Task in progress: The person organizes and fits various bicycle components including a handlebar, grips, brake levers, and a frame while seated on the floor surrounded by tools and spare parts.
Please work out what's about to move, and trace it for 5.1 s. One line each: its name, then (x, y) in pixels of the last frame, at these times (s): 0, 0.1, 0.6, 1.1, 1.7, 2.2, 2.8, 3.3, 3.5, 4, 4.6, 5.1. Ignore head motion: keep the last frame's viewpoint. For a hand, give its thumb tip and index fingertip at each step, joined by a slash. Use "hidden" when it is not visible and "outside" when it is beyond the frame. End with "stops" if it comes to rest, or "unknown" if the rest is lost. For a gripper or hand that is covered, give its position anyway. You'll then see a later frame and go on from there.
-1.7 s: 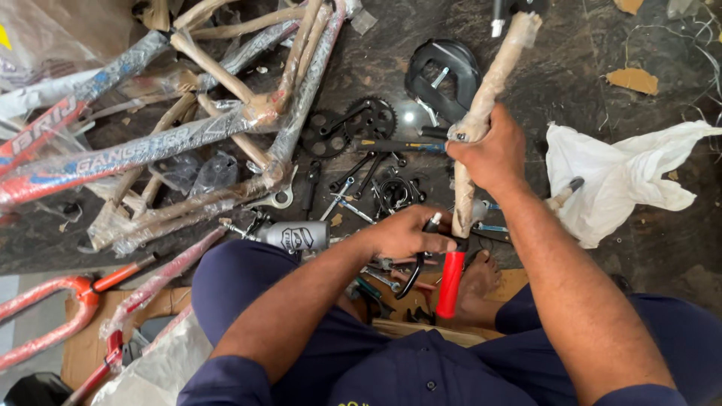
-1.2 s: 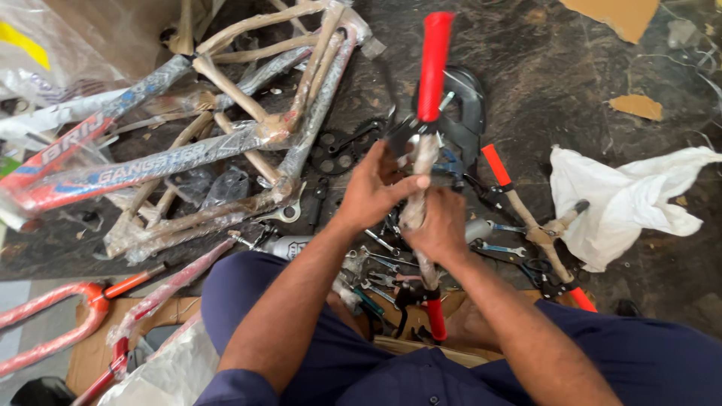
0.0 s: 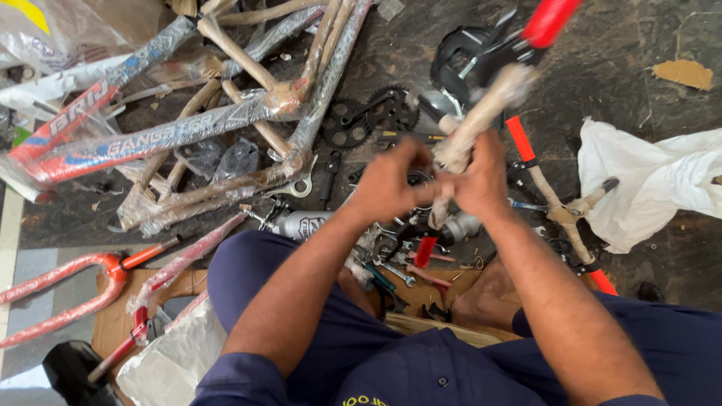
wrapped handlebar with red grips and brake levers: (460, 147) (479, 139) (497, 139) (403, 190) (404, 181) (398, 164) (409, 166) (408, 173) (410, 175) (415, 175) (424, 177) (429, 183)
red Y-shaped hex wrench: hidden hidden hidden hidden hidden hidden (482, 189) (465, 196) (458, 191) (461, 196) (467, 199) (472, 208)
left hand: (444, 195)/(422, 151) (441, 227)/(426, 179) (451, 218)/(430, 169) (416, 140)/(390, 130) (404, 152)/(383, 142) (406, 149)/(384, 141) (415, 155)/(392, 134) (421, 165)/(407, 141) (423, 168)/(408, 143) (425, 168)/(409, 142) (432, 172)/(415, 143) (435, 178)/(419, 152)
right hand: (431, 172)/(452, 132) (449, 156)/(476, 123) (462, 152)/(498, 124) (386, 218)/(402, 179) (433, 303)/(434, 302) (427, 275)/(425, 267) (491, 199)/(480, 179) (465, 205)/(462, 189) (464, 202)/(458, 188) (475, 205)/(498, 176) (478, 202)/(485, 201) (466, 213)/(484, 209)

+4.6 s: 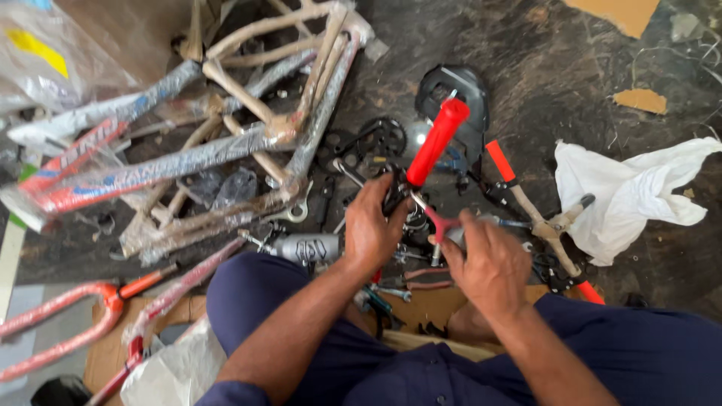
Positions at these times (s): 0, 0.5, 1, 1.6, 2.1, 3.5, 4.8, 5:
wrapped handlebar with red grips and brake levers: (402, 205) (406, 211) (403, 207) (403, 210) (406, 210) (398, 227) (362, 225) (365, 227)
red Y-shaped hex wrench: (441, 224) (447, 233) (443, 225) (445, 232) (444, 233) (426, 258) (416, 235) (418, 240)
left hand: (408, 201)/(391, 175) (412, 206)/(396, 182) (407, 206)/(395, 184) (409, 208)/(397, 184) (412, 207)/(402, 183) (388, 185)/(380, 173) (388, 203)/(367, 187) (391, 204)/(369, 188)
right hand: (450, 227)/(459, 226) (441, 238)/(459, 234) (457, 220)/(448, 242) (469, 211)/(464, 200) (456, 219)/(445, 204) (446, 228)/(423, 225) (428, 246)/(455, 206) (422, 255)/(449, 217)

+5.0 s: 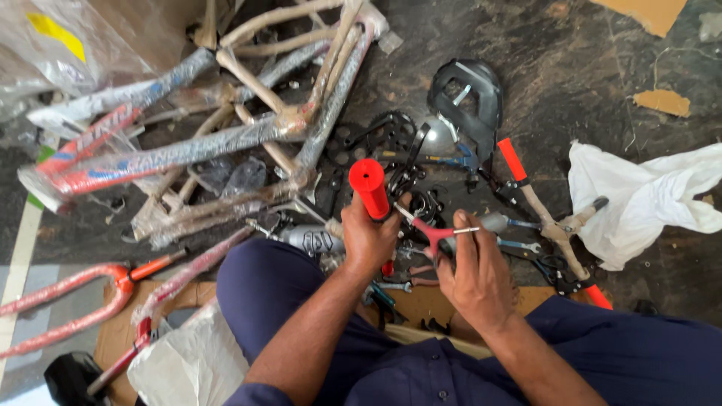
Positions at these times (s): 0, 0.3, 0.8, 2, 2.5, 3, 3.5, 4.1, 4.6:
wrapped handlebar with red grips and brake levers: (380, 221) (385, 220) (385, 220) (373, 210) (358, 212) (360, 219) (402, 258) stops
red Y-shaped hex wrench: (434, 235) (440, 237) (438, 235) (421, 221) (390, 210) (391, 210) (384, 204) (382, 212) (404, 217)
left hand: (406, 198)/(384, 182) (413, 203)/(391, 187) (411, 200)/(387, 191) (395, 191)/(373, 179) (375, 183)/(354, 174) (374, 188)/(352, 179) (393, 198)/(381, 190) (395, 203)/(389, 198) (396, 209)/(392, 200)
right hand: (437, 250)/(468, 213) (437, 254)/(439, 268) (450, 248)/(459, 246) (418, 225)/(423, 234) (390, 213)/(390, 239) (392, 212)/(400, 217) (392, 239)/(390, 193) (391, 211)/(398, 193) (401, 202)/(423, 208)

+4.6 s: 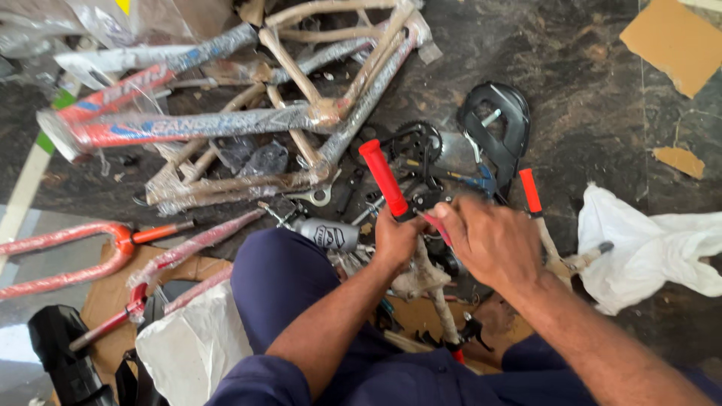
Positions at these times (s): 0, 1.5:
wrapped handlebar with red grips and brake levers: (422, 268) (309, 178)
red Y-shaped hex wrench: (441, 227) (519, 261)
left hand: (425, 217)/(422, 208) (243, 145)/(235, 141)
right hand: (443, 211)/(461, 221) (502, 254)/(515, 266)

